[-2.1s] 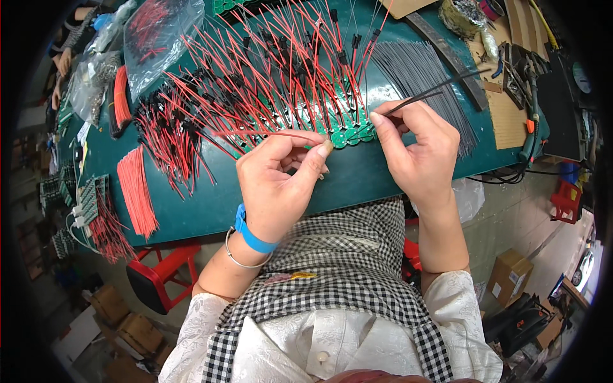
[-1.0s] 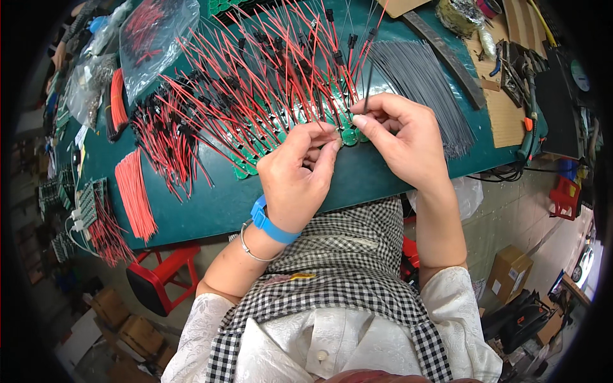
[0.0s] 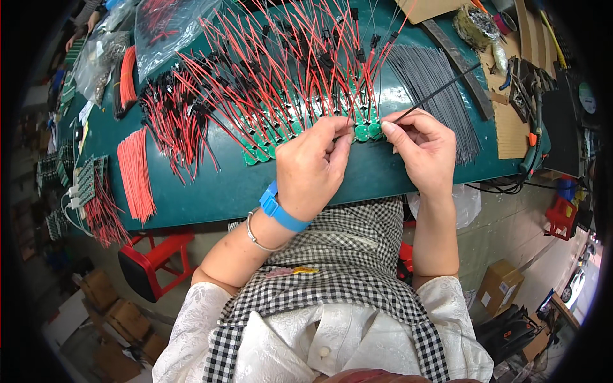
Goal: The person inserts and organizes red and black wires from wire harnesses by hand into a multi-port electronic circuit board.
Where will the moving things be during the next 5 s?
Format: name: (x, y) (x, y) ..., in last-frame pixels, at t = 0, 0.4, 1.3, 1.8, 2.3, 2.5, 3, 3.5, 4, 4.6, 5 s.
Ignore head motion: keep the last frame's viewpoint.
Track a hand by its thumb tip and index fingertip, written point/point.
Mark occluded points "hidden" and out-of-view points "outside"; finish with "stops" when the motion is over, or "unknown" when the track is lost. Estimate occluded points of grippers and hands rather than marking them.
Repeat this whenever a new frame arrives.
thin black wire: (431, 96) (429, 96) (411, 90) (416, 86) (421, 83) (424, 84) (393, 96) hidden hidden hidden hidden
thin red wire: hidden hidden hidden hidden (113, 175) (224, 175) (317, 143) (389, 121) (337, 123) (332, 116) (310, 125)
thin red wire: hidden hidden hidden hidden (113, 172) (224, 177) (329, 139) (396, 117) (444, 119) (444, 109) (440, 109)
left hand: (347, 134)/(345, 121) (349, 134)/(348, 114) (141, 188)/(130, 197) (142, 184)/(137, 191) (131, 180)/(128, 168) (262, 173)/(266, 165) (338, 157)/(338, 153) (361, 176)/(362, 171) (357, 141)/(354, 135) (362, 128)/(362, 125) (360, 129)/(360, 127)
right hand: (385, 126)/(388, 123) (384, 123)/(387, 122) (376, 120)/(380, 118) (390, 120)/(392, 104) (392, 113)/(395, 101) (396, 113)/(399, 101) (385, 114)/(389, 103) (369, 164)/(371, 158) (417, 125)/(415, 124) (412, 119)/(410, 120) (410, 118)/(410, 120)

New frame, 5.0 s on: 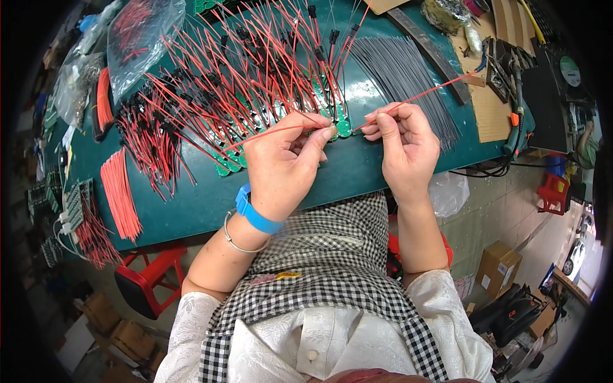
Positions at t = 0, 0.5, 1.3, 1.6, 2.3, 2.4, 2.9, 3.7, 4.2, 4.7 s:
thin red wire: (278, 130) (282, 130) (288, 135) (326, 110) hidden hidden hidden hidden hidden hidden
thin red wire: (412, 99) (414, 100) (413, 99) (412, 98) (372, 95) (372, 72) hidden hidden hidden hidden
red-black wire with connector: hidden hidden hidden hidden hidden hidden hidden (172, 156) (162, 177) (270, 182)
left hand: (328, 129)/(329, 126) (330, 130)/(332, 127) (332, 132)/(331, 127) (327, 127)/(326, 104) (234, 144)/(212, 106) (156, 159)/(133, 134) (120, 224)/(119, 224) (186, 149)/(176, 155) (168, 162)/(166, 170) (268, 195)/(262, 182)
right hand: (381, 112)/(381, 114) (382, 112)/(383, 114) (383, 111)/(384, 113) (381, 111)/(383, 112) (358, 118)/(370, 106) (352, 119)/(364, 102) (368, 118)/(376, 107) (339, 151)/(342, 147) (310, 164)/(313, 158) (276, 180)/(274, 173)

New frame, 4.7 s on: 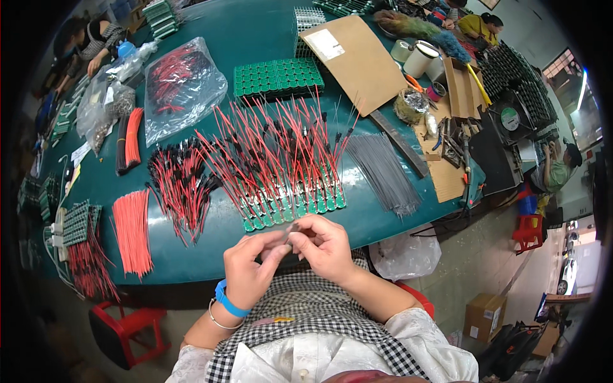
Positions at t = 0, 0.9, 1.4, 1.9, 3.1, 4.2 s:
red-black wire with connector: (288, 236) (312, 246) (297, 230) (295, 226) (283, 219) hidden
red-black wire with connector: hidden hidden hidden (214, 226) (218, 210) (289, 225)
left hand: (285, 245)/(282, 235) (287, 263)/(288, 263) (220, 227)/(213, 225) (212, 237)/(202, 239) (213, 227)/(203, 220) (249, 253)/(242, 247)
right hand: (293, 234)/(291, 229) (295, 261)/(293, 255) (279, 234)/(279, 230) (276, 228)/(277, 223) (269, 221)/(271, 219) (276, 232)/(276, 233)

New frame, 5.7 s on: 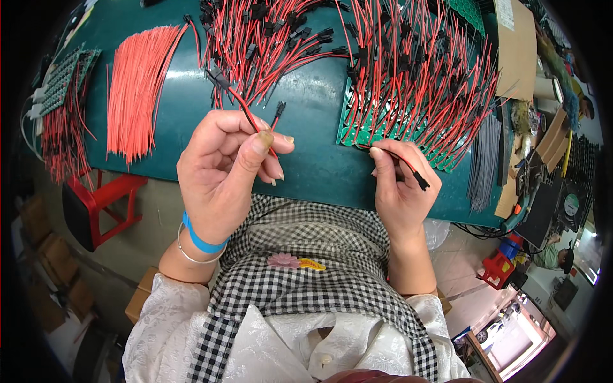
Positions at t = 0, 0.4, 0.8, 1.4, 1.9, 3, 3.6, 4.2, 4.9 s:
red-black wire with connector: (396, 155) (375, 135) hidden hidden hidden hidden hidden hidden hidden
red-black wire with connector: (247, 113) (307, 124) (382, 180) (412, 161) (407, 160) (401, 143) hidden hidden hidden
red-black wire with connector: (271, 129) (271, 129) (271, 129) (271, 129) (275, 132) (299, 134) (371, 187) (426, 166) (421, 163)
left hand: (263, 134)/(261, 127) (295, 157)/(298, 143) (344, 197)/(347, 189) (280, 139)/(269, 131) (275, 134)/(264, 129) (298, 145)/(299, 139) (352, 195)/(355, 186) (290, 80)/(279, 66) (252, 98)/(241, 104)
right hand: (373, 147)/(380, 145) (362, 133)/(376, 142) (378, 183)/(382, 171) (389, 152)/(393, 149) (387, 151)/(391, 148) (381, 142)/(390, 146) (371, 179)/(381, 181) (399, 156)/(402, 155) (397, 153)/(401, 152)

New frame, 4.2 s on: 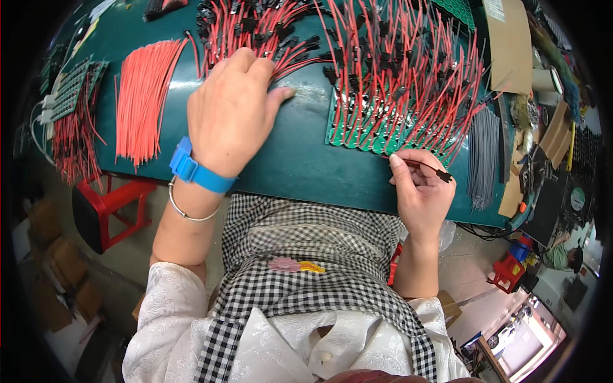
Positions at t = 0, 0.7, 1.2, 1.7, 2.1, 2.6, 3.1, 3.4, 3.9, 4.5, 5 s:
red-black wire with connector: (420, 164) (414, 162) (403, 148) (395, 134) hidden hidden hidden hidden hidden hidden hidden
red-black wire with connector: hidden (249, 93) (234, 108) (219, 93) (344, 161) (406, 197) (422, 170) (420, 173) (418, 171) (415, 162) hidden
red-black wire with connector: hidden hidden hidden hidden hidden hidden hidden (267, 110) (214, 101) (286, 152) (378, 183)
left hand: (283, 86)/(272, 74) (249, 104)/(239, 110) (225, 102)/(226, 106) (249, 123)/(257, 109) (333, 171)/(344, 165) (356, 203)/(360, 200) (264, 115)/(254, 110) (260, 115)/(250, 116) (217, 105)/(218, 98) (292, 161)/(295, 160) (357, 201)/(361, 192)
right hand: (394, 156)/(397, 155) (392, 153)/(396, 152) (391, 149)/(398, 150) (385, 141)/(396, 145) (384, 147)/(396, 145) (382, 196)/(387, 194) (401, 161)/(406, 160) (400, 162)/(406, 160) (396, 161)/(404, 160) (392, 158)/(400, 160) (383, 185)/(391, 176)

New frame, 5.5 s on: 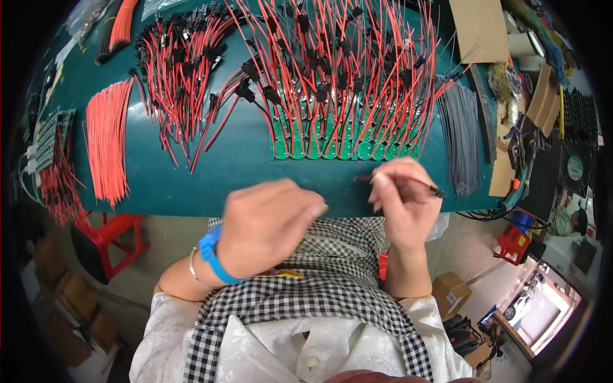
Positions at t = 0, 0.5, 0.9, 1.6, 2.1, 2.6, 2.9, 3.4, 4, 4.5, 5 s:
red-black wire with connector: (402, 179) (403, 166) (402, 166) (380, 147) hidden hidden hidden hidden hidden hidden hidden
red-black wire with connector: hidden (209, 128) (212, 132) (203, 119) (297, 186) (378, 199) (424, 163) (411, 162) (410, 160) (388, 142) hidden
red-black wire with connector: hidden hidden hidden hidden hidden hidden hidden (174, 121) (179, 143) (267, 183) (355, 205)
left hand: (311, 203)/(314, 199) (199, 134)/(186, 137) (210, 140)/(196, 143) (204, 124)/(191, 129) (282, 195)/(281, 189) (322, 211)/(325, 204) (221, 115)/(211, 112) (174, 122)/(178, 121) (196, 147)/(198, 138) (271, 186)/(272, 182) (339, 213)/(337, 208)
right hand: (374, 177)/(375, 174) (381, 160)/(385, 156) (381, 160)/(384, 157) (367, 155)/(375, 156) (351, 185)/(358, 177) (359, 202)/(359, 197) (402, 158)/(402, 157) (392, 159)/(396, 160) (392, 157)/(396, 158) (374, 150)/(383, 153) (358, 202)/(361, 190)

